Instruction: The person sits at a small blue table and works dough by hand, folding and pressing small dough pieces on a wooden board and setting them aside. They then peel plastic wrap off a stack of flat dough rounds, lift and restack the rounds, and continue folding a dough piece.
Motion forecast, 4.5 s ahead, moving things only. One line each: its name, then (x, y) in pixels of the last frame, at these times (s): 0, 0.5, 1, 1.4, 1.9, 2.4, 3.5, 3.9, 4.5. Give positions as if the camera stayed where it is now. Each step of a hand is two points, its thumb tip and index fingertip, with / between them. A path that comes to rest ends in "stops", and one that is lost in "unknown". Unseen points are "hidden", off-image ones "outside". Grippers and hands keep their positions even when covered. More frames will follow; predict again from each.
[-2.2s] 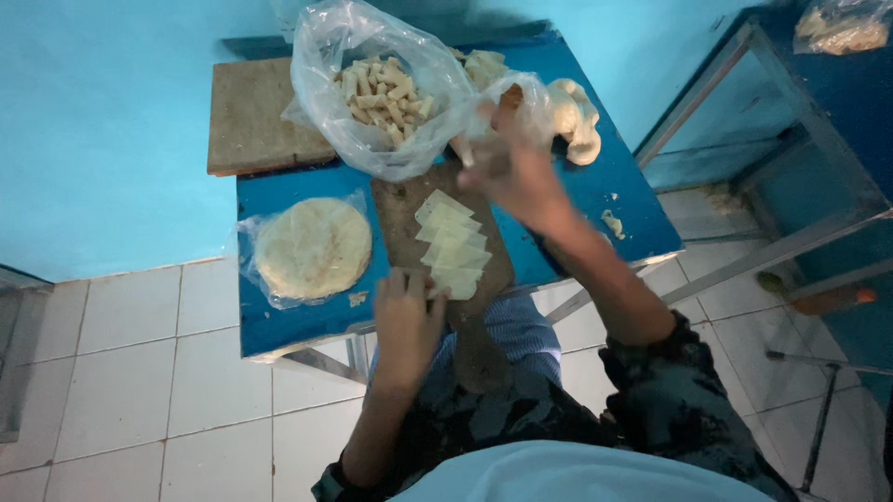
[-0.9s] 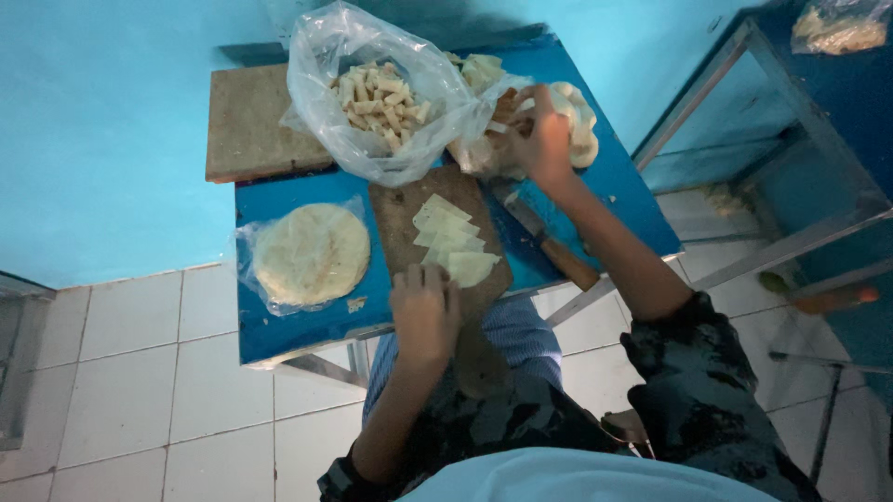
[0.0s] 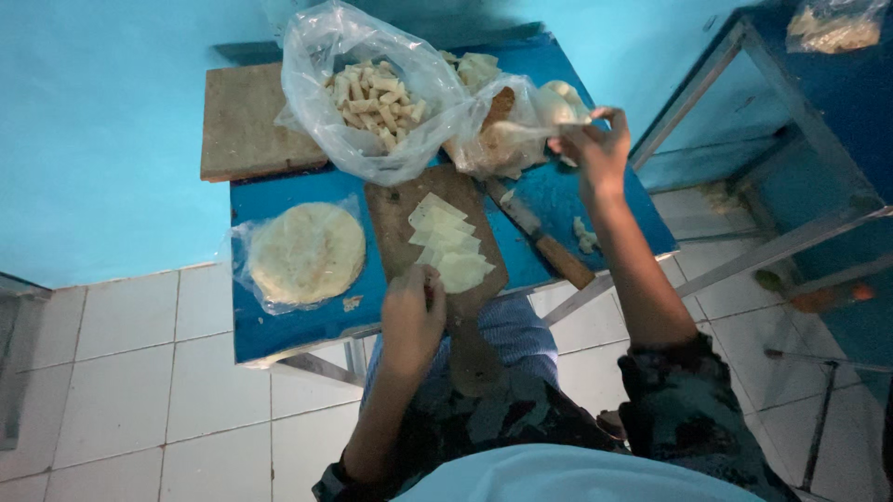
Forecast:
small white plastic spoon: (527, 130) (486, 264) (499, 242) (494, 138) stops
thin pale dough wrapper: (463, 273) (463, 279) (464, 281) (469, 280) (469, 283) (462, 288) (462, 291) (458, 290) (458, 281)
left hand: (437, 284)/(432, 276) (437, 290)/(433, 276) (442, 288)/(434, 276) (456, 287)/(451, 275) (458, 293)/(451, 280) (457, 296)/(453, 277) (453, 301)/(456, 290) (452, 297)/(454, 288) (445, 284)/(450, 273)
right hand: (573, 126)/(596, 115) (522, 267)/(541, 259) (532, 258)/(533, 260) (524, 184)/(540, 131) (484, 280)/(496, 241) (474, 294)/(483, 272) (474, 296)/(475, 267) (469, 302)/(467, 275) (471, 284)/(462, 261)

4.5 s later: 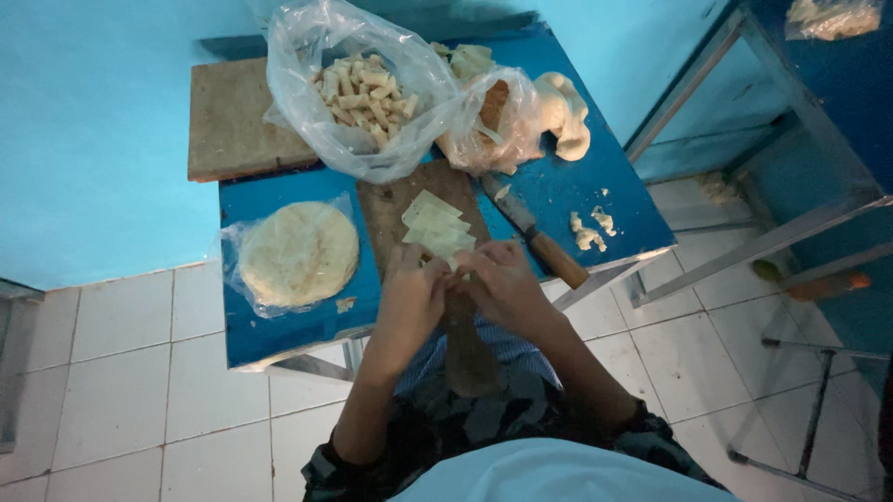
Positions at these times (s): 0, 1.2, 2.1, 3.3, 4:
small white plastic spoon: (488, 132) (488, 132) hidden (475, 249) (514, 171)
left hand: (442, 280)/(446, 270) (449, 260)/(425, 225) (440, 281)/(422, 267) (427, 275)/(420, 256) (434, 268)/(426, 254)
right hand: (467, 280)/(458, 257) (460, 264)/(458, 218) (496, 123)/(505, 80) (510, 244)/(528, 220) (560, 178)/(580, 166)

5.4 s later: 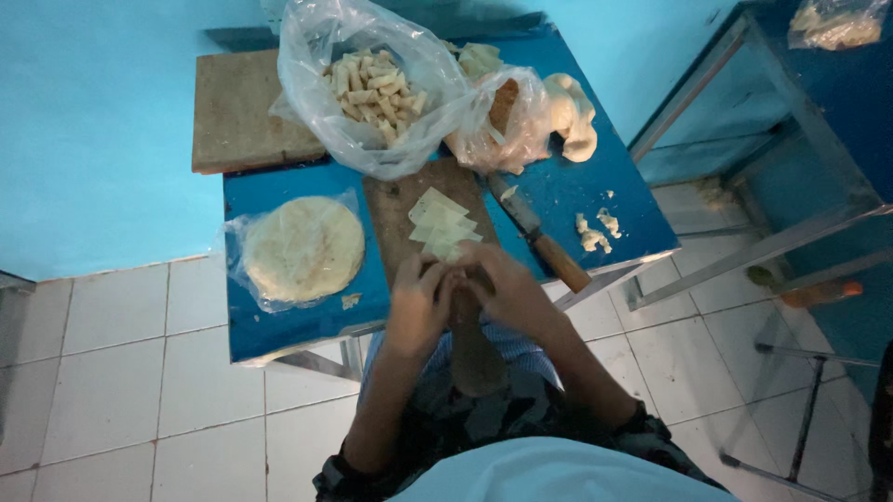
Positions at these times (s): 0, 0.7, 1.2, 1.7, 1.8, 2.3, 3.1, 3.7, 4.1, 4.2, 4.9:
small white plastic spoon: (494, 132) (494, 132) (494, 132) (494, 132) (494, 132) (494, 132) (494, 132) hidden hidden hidden (524, 112)
thin pale dough wrapper: (453, 269) (447, 268) (446, 264) (442, 258) (440, 256) (437, 251) (442, 242) hidden hidden hidden hidden
left hand: (453, 278)/(450, 264) (435, 271)/(439, 255) (442, 279)/(442, 267) (430, 262)/(435, 254) (432, 261)/(436, 252) (426, 256)/(429, 246) (449, 253)/(431, 217) (422, 246)/(407, 226) (436, 258)/(410, 237) (439, 257)/(410, 240) (431, 261)/(429, 242)
right hand: (468, 283)/(464, 250) (459, 271)/(458, 251) (453, 271)/(443, 239) (446, 256)/(438, 226) (449, 263)/(439, 233) (451, 257)/(436, 233) (459, 241)/(454, 196) (471, 133)/(479, 69) (497, 130)/(504, 99) (503, 127)/(518, 92) (557, 106)/(586, 87)

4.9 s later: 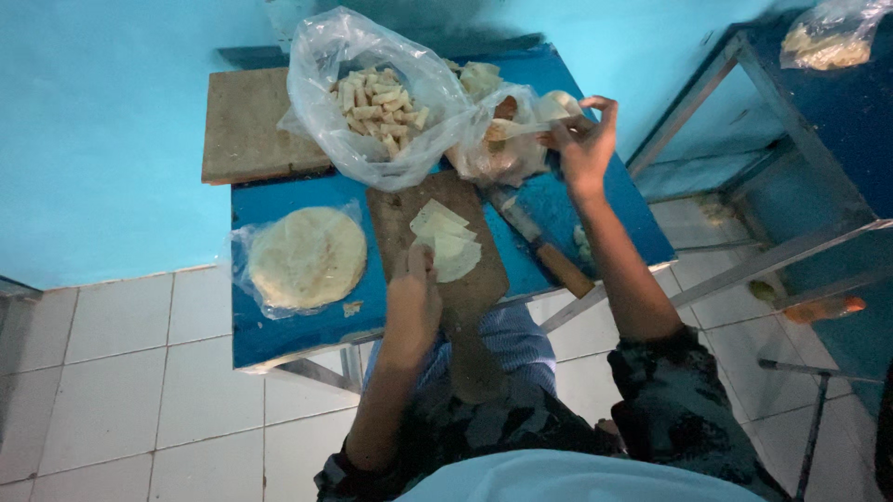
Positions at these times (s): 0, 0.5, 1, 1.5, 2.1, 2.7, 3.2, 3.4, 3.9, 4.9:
small white plastic spoon: (525, 128) (479, 248) (464, 270) (492, 147) stops
left hand: (432, 272)/(430, 253) (421, 278)/(413, 254) (425, 272)/(413, 250) (432, 280)/(435, 269) (443, 282)/(442, 271) (445, 284)/(443, 272) (440, 289)/(441, 272) (440, 282)/(439, 270) (431, 278)/(438, 265) (433, 272)/(439, 265)
right hand: (556, 123)/(584, 105) (518, 237)/(538, 210) (516, 286)/(511, 277) (514, 200)/(527, 156) (468, 270)/(481, 237) (459, 290)/(462, 259) (459, 288)/(453, 255) (456, 282)/(450, 256) (452, 270)/(443, 226) (449, 262)/(437, 228)

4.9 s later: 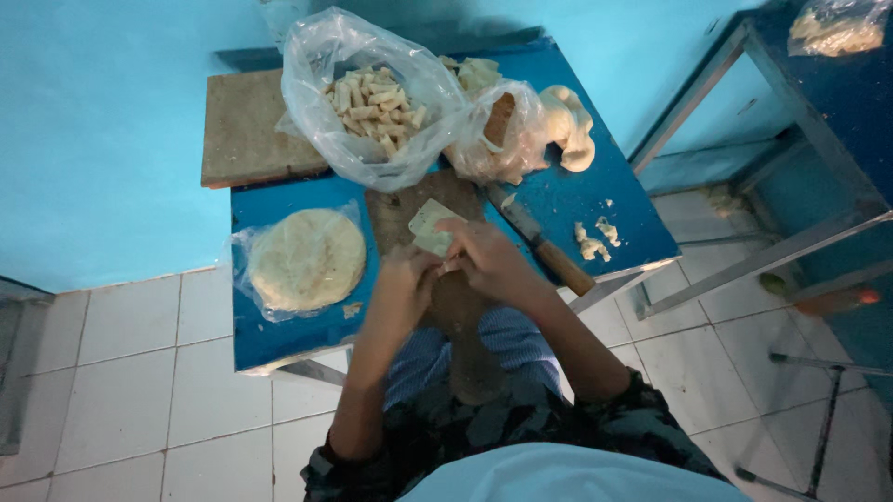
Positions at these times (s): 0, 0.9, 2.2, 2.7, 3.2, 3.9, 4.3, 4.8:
small white plastic spoon: (491, 144) (491, 144) hidden hidden (520, 131) (467, 263) (466, 265) (497, 142)
thin pale dough wrapper: (434, 237) (434, 237) (434, 237) (450, 237) (445, 258) (440, 271) (438, 272) (445, 269)
left hand: (435, 271)/(441, 264) (425, 264)/(429, 251) (423, 247)/(398, 230) (430, 248)/(418, 233) (426, 266)/(423, 245) (420, 273)/(411, 255) (411, 268)/(409, 256) (431, 276)/(432, 265)
right hand: (451, 260)/(438, 226) (446, 261)/(439, 236) (490, 130)/(508, 87) (498, 141)/(511, 95) (555, 130)/(584, 108) (505, 269)/(518, 249) (512, 274)/(505, 266) (504, 205)/(512, 170)

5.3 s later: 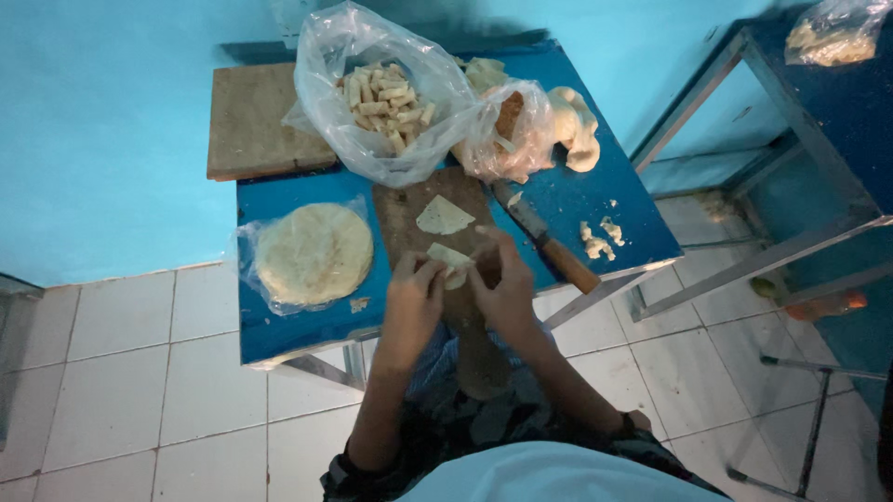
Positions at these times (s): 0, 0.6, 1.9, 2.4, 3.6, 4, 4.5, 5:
thin pale dough wrapper: (449, 265) (445, 265) (438, 267) (440, 259) (431, 241) (438, 243) hidden hidden
left hand: (441, 276)/(442, 266) (441, 277)/(442, 266) (428, 268)/(430, 259) (429, 267)/(431, 258) (419, 242)/(414, 215) (445, 251)/(424, 218) (427, 232)/(406, 215) (428, 217)/(414, 190)
right hand: (465, 271)/(480, 230) (456, 289)/(459, 258) (446, 276)/(436, 240) (443, 263)/(441, 220) (442, 243)/(438, 211) (450, 247)/(446, 195) (504, 134)/(516, 88) (508, 128)/(513, 99)

